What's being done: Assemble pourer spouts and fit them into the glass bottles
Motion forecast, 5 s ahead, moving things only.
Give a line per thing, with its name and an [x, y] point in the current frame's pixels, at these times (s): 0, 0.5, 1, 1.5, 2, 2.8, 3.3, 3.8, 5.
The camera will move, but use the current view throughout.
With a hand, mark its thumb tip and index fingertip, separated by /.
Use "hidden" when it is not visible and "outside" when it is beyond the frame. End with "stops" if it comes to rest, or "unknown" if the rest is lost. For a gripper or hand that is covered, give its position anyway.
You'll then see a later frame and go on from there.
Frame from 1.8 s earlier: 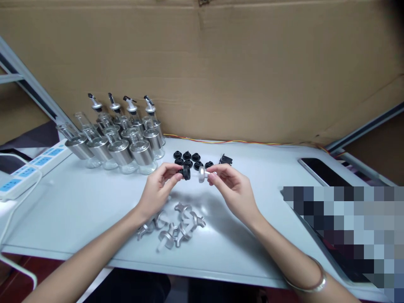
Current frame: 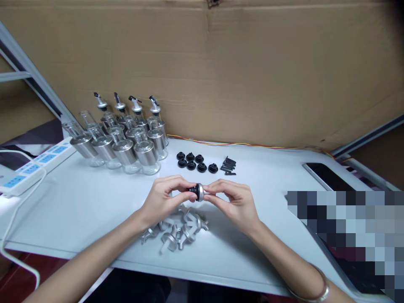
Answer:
black ribbed stopper: [196, 192] [194, 187] [202, 188] [199, 197] [196, 202] [199, 189] [199, 193] stops
silver pourer spout: [201, 193] [197, 183] [204, 182] [199, 191] [197, 196] [200, 183] stops
left hand: [196, 194]/[197, 190] [197, 191]/[186, 191] [197, 194]/[199, 184] [199, 205]/[196, 192] [192, 213]/[192, 204] [199, 196]/[201, 182] [199, 197]/[203, 186] [200, 198]/[205, 186] [200, 202]/[206, 183]
right hand: [203, 195]/[204, 196] [201, 194]/[196, 182] [203, 192]/[199, 183] [201, 201]/[199, 190] [203, 209]/[200, 202] [202, 193]/[200, 187] [199, 199]/[203, 185] [205, 192]/[208, 185] [205, 198]/[202, 185]

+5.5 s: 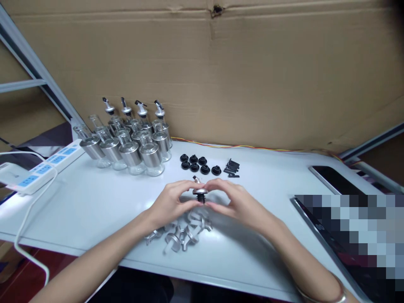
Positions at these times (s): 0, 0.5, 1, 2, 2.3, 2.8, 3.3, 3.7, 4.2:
black ribbed stopper: [201, 197] [195, 187] [195, 192] [197, 197] [197, 197] [198, 192] [197, 193] [198, 194] [202, 201]
silver pourer spout: [199, 188] [195, 179] [196, 184] [198, 189] [198, 189] [198, 184] [198, 185] [199, 186] [203, 193]
black plastic lever: [234, 176] [233, 179] [214, 181] [210, 183] [210, 186] [209, 187] [208, 182] [221, 174] [209, 178]
left hand: [202, 202]/[205, 188] [193, 190]/[199, 181] [199, 197]/[193, 168] [201, 200]/[192, 180] [201, 199]/[192, 181] [201, 192]/[191, 171] [200, 195]/[191, 175] [201, 197]/[192, 171] [204, 204]/[194, 165]
right hand: [209, 198]/[206, 189] [239, 184]/[233, 184] [220, 183]/[217, 185] [218, 187]/[221, 195] [217, 189]/[218, 197] [212, 193]/[215, 198] [214, 191]/[211, 195] [226, 180]/[225, 186] [218, 186]/[217, 191]

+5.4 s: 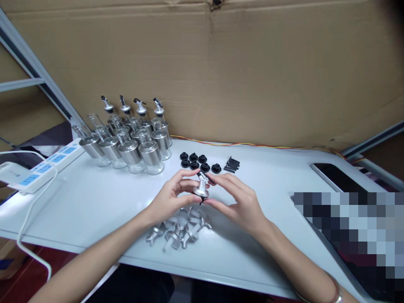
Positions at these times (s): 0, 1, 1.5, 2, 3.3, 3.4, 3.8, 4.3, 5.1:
left hand: [201, 199]/[200, 174] [201, 204]/[199, 179] [203, 205]/[202, 182] [202, 197]/[200, 185] [203, 202]/[204, 173] [202, 201]/[204, 173] [202, 200]/[203, 173] [202, 200]/[203, 172] [201, 201]/[201, 177]
right hand: [206, 199]/[204, 174] [209, 199]/[204, 180] [210, 199]/[205, 189] [213, 191]/[204, 187] [217, 185]/[212, 184] [217, 185]/[212, 184] [214, 188]/[207, 176] [211, 192]/[207, 178] [208, 199]/[207, 184]

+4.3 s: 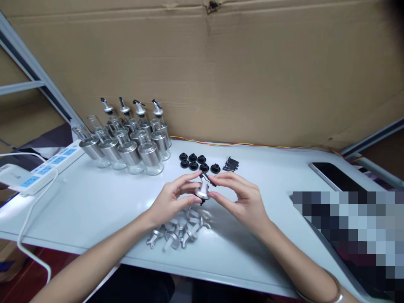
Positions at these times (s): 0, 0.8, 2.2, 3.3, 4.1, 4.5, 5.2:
black ribbed stopper: [201, 200] [200, 202] [203, 198] [220, 182] [234, 174] [232, 167] [214, 171]
silver pourer spout: [203, 191] [201, 192] [203, 187] [221, 170] [236, 163] [242, 159] [224, 167]
black plastic lever: [208, 178] [203, 179] [205, 177] [221, 159] [240, 152] [254, 149] [241, 161]
glass bottle with steel sleeve: [150, 155] [150, 155] [150, 155] [153, 156] [206, 184] [208, 187] [208, 189]
left hand: [201, 200]/[202, 173] [200, 201]/[200, 177] [199, 194]/[202, 184] [149, 148]/[150, 136] [201, 180]/[213, 170] [205, 184]/[213, 162] [207, 188]/[221, 159]
right hand: [209, 193]/[206, 178] [206, 199]/[205, 184] [207, 194]/[196, 189] [218, 187]/[219, 171] [230, 181]/[236, 164] [228, 189]/[246, 155] [209, 205]/[224, 168]

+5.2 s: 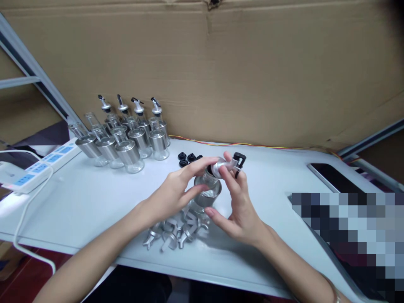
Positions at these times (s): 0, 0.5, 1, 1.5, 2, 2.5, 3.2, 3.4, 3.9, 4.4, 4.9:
black ribbed stopper: [212, 171] [212, 172] [212, 174] [213, 180] hidden hidden hidden hidden hidden hidden hidden
silver pourer spout: [223, 167] [219, 166] [217, 167] [216, 170] [216, 173] [217, 174] [210, 162] [190, 149] [147, 132] [141, 129] [139, 129]
black plastic lever: [240, 161] [232, 153] [226, 151] [219, 154] [221, 160] [222, 160] [214, 149] [192, 137] [146, 124] [140, 121] [138, 121]
glass bottle with steel sleeve: [206, 189] [206, 190] [206, 193] [206, 195] [208, 196] [208, 197] [204, 186] [187, 175] [154, 157] [149, 154] [148, 155]
left hand: [205, 188]/[219, 159] [207, 189]/[216, 159] [206, 190]/[217, 161] [208, 190]/[214, 171] [207, 189]/[216, 175] [209, 189]/[216, 179] [206, 178]/[204, 167] [190, 165]/[182, 156] [152, 147]/[146, 138] [147, 146]/[140, 137] [174, 184]/[175, 182]
right hand: [207, 205]/[223, 167] [210, 200]/[221, 164] [213, 193]/[216, 164] [218, 186]/[214, 170] [220, 187]/[212, 177] [221, 187]/[214, 178] [218, 187]/[231, 169] [220, 185]/[227, 168] [220, 185]/[220, 171] [219, 185]/[214, 175] [207, 196]/[197, 199]

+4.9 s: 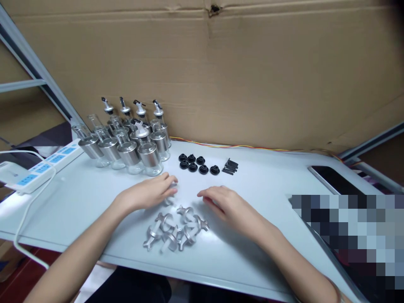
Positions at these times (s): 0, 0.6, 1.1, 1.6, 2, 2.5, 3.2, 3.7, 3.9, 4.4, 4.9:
silver pourer spout: [167, 200] [174, 200] [186, 188] [194, 195] [198, 193] [197, 192] [198, 192] [196, 192] stops
left hand: [175, 185]/[176, 183] [174, 207]/[175, 198] [187, 192]/[190, 184] [190, 196]/[200, 186] [197, 195]/[194, 183] [197, 191]/[193, 185] [200, 206]/[197, 183] [199, 204]/[196, 186] [197, 200]/[193, 184] stops
right hand: [208, 197]/[198, 200] [209, 204]/[203, 208] [208, 203]/[202, 208] [203, 198]/[202, 195] [205, 196]/[201, 203] [202, 199]/[199, 193] [203, 198]/[202, 195] [207, 194]/[202, 196] [218, 186]/[215, 190] [243, 195]/[244, 201] [243, 195]/[242, 201]

